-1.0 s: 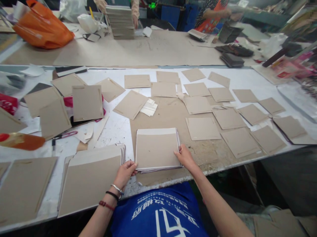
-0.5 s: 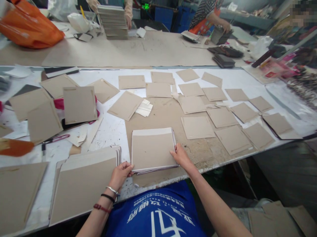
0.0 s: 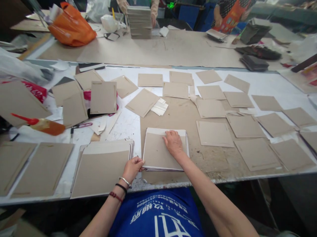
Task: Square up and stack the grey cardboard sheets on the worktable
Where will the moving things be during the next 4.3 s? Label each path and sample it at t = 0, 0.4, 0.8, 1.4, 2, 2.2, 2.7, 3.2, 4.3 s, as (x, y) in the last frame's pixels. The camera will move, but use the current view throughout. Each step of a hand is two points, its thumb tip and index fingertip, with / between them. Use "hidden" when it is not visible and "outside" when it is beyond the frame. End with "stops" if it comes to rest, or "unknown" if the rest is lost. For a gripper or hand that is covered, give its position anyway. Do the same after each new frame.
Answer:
left hand: (145, 161)/(142, 164) (146, 161)/(142, 164) (146, 161)/(142, 164) (146, 161)/(142, 164) (146, 161)/(143, 164) (147, 161)/(142, 164) (147, 161)/(142, 164) (146, 161)/(143, 164) (146, 155)/(144, 153)
right hand: (165, 138)/(166, 135) (160, 134)/(162, 135) (161, 134)/(162, 135) (160, 134)/(162, 135) (161, 134)/(162, 135) (160, 134)/(162, 135) (163, 133)/(163, 134) (198, 154)/(195, 153) (168, 151)/(174, 139)

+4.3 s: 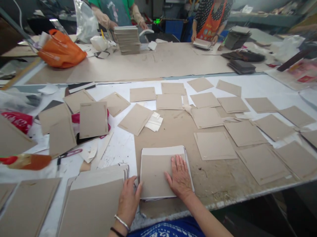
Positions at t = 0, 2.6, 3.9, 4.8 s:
grey cardboard sheet with white backing: (162, 172) (96, 208) stops
grey cardboard sheet: (215, 145) (215, 145) hidden (165, 179)
left hand: (143, 182)/(140, 179) (64, 208)/(59, 205) (149, 185)/(143, 174) (142, 185)/(141, 194)
right hand: (167, 172)/(173, 158) (138, 196)/(140, 201) unknown

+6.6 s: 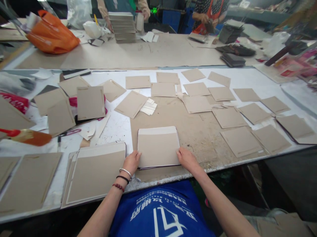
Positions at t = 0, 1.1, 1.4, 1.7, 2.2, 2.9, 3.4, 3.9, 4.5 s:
left hand: (139, 153)/(139, 158) (140, 153)/(138, 159) (139, 153)/(138, 159) (140, 153)/(137, 159) (139, 153)/(138, 159) (140, 153)/(138, 159) (140, 153)/(138, 158) (139, 153)/(137, 153) (140, 153)/(138, 150)
right hand: (178, 153)/(179, 155) (178, 153)/(178, 153) (178, 153)/(178, 154) (178, 153)/(178, 154) (178, 152)/(178, 153) (178, 152)/(178, 154) (178, 152)/(179, 154) (178, 153)/(179, 154) (158, 148)/(161, 137)

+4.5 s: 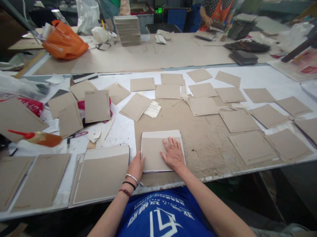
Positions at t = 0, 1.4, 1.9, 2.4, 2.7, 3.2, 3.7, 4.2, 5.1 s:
grey cardboard sheet: (161, 154) (103, 172) stops
white backing sheet: (161, 151) (103, 169) stops
grey cardboard sheet: (135, 107) (135, 107) (135, 107) (138, 106) (134, 123) (150, 139) (159, 145) (162, 153) (163, 153)
right hand: (162, 152)/(164, 140) (148, 124)/(149, 124) (141, 110)/(141, 112) (144, 111)/(144, 111) (153, 132)/(153, 138) (168, 149)/(166, 154) (183, 148)/(184, 150) (182, 158)/(185, 159) (182, 158)/(185, 159)

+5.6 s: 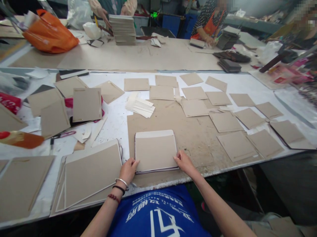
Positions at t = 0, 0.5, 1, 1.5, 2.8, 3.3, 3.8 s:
left hand: (138, 160)/(135, 167) (138, 161)/(135, 166) (138, 160)/(135, 167) (138, 160)/(135, 166) (137, 162)/(142, 155) (138, 165)/(151, 155) (137, 165)/(149, 155)
right hand: (175, 158)/(178, 158) (175, 157)/(178, 158) (175, 157)/(178, 158) (175, 157)/(177, 158) (175, 157)/(177, 158) (169, 149)/(171, 142) (161, 149)/(162, 139)

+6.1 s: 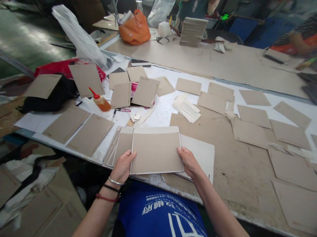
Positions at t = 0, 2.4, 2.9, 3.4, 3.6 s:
grey cardboard sheet: (157, 153) (152, 142) stops
white backing sheet: (157, 149) (152, 140) stops
grey cardboard sheet: (250, 133) (250, 133) (251, 134) (262, 133) (269, 132)
right hand: (177, 148)/(174, 149) (244, 149)/(245, 148) (233, 130)/(240, 130) unknown

